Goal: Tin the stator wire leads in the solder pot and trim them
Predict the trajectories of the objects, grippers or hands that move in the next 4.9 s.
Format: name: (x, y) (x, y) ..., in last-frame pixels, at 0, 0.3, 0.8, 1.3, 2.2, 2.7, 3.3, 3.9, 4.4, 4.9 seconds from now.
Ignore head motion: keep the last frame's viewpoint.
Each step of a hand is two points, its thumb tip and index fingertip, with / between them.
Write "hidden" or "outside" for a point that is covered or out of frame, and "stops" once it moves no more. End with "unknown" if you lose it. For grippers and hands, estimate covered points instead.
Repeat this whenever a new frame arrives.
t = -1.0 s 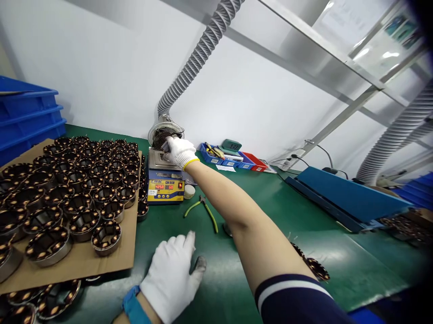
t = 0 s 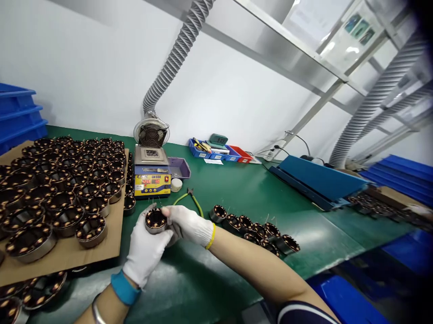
copper-wound stator: (156, 220) (163, 173) (152, 148) (151, 148) (151, 147) (248, 193) (293, 245) (281, 246) stops
copper-wound stator: (129, 204) (134, 207) (143, 211) (156, 218) (156, 217) (161, 222) (168, 229) (172, 225) (186, 214) (182, 215)
left hand: (169, 226)/(157, 207) (163, 216)/(140, 198) (161, 222)/(151, 206) (160, 228)/(155, 216) (162, 231)/(157, 220) unknown
right hand: (159, 209)/(159, 220) (162, 175)/(163, 165) (149, 149)/(153, 139) (149, 151)/(152, 140) (148, 149)/(152, 139) (252, 190)/(243, 182) (279, 238)/(284, 242) (175, 231)/(177, 209) (190, 209)/(186, 202) (183, 218)/(185, 201)

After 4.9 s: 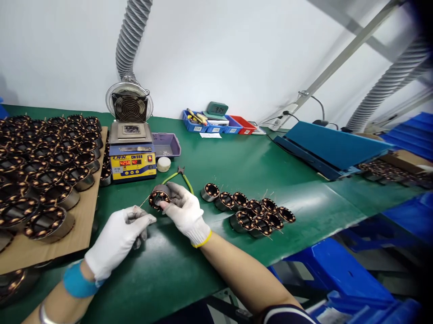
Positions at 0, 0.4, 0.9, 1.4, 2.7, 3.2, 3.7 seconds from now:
copper-wound stator: (160, 199) (159, 198) (160, 199) (162, 179) (131, 105) (122, 201) (132, 176)
left hand: (155, 217)/(143, 230) (146, 206)/(141, 212) (155, 210)/(146, 222) (152, 216)/(146, 229) (156, 228)/(157, 217) (131, 208)/(120, 192) (136, 209)/(117, 186)
right hand: (158, 203)/(165, 183) (156, 208)/(165, 184) (157, 209)/(166, 184) (160, 182)/(170, 166) (126, 115)/(130, 100) (111, 205)/(123, 187) (127, 178)/(131, 169)

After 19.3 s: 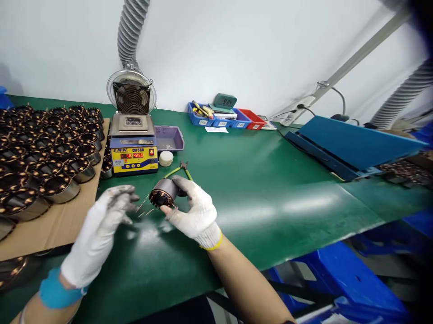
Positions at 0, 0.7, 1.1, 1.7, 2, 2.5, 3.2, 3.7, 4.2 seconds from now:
copper-wound stator: (164, 193) (161, 195) (151, 187) (123, 102) (122, 104) (124, 95) (104, 209) (131, 103) (123, 112)
right hand: (163, 206)/(172, 178) (160, 207)/(170, 180) (154, 194)/(163, 166) (129, 116)/(126, 98) (128, 118)/(124, 100) (125, 110)/(125, 88) (112, 199)/(120, 203) (127, 114)/(132, 106) (121, 121)/(126, 111)

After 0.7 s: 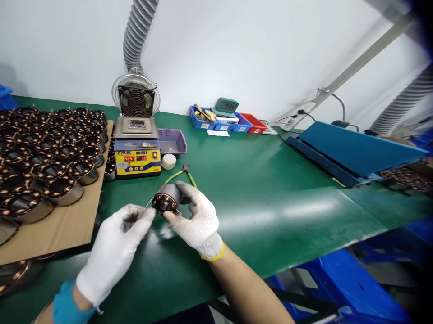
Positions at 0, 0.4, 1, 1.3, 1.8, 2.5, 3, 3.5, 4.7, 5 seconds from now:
copper-wound stator: (166, 200) (156, 191) (128, 104) (126, 107) (129, 98) (109, 213) (136, 105) (127, 115) (160, 126) (210, 181)
copper-wound stator: (28, 205) (28, 205) (28, 205) (28, 205) (28, 205) (28, 205) hidden hidden (120, 200) (149, 218)
left hand: (152, 212)/(145, 223) (149, 212)/(141, 214) (157, 227)/(149, 204) (154, 227)/(147, 204) (156, 221)/(142, 196) (133, 215)/(127, 194) (86, 190)/(60, 176) (70, 193)/(52, 193) (123, 206)/(125, 202) (151, 224)/(153, 219)
right hand: (165, 212)/(175, 183) (158, 198)/(168, 170) (133, 119)/(130, 101) (132, 121)/(129, 103) (130, 113)/(130, 91) (118, 203)/(124, 206) (132, 117)/(137, 109) (125, 123)/(130, 113) (171, 131)/(172, 127) (209, 176)/(207, 182)

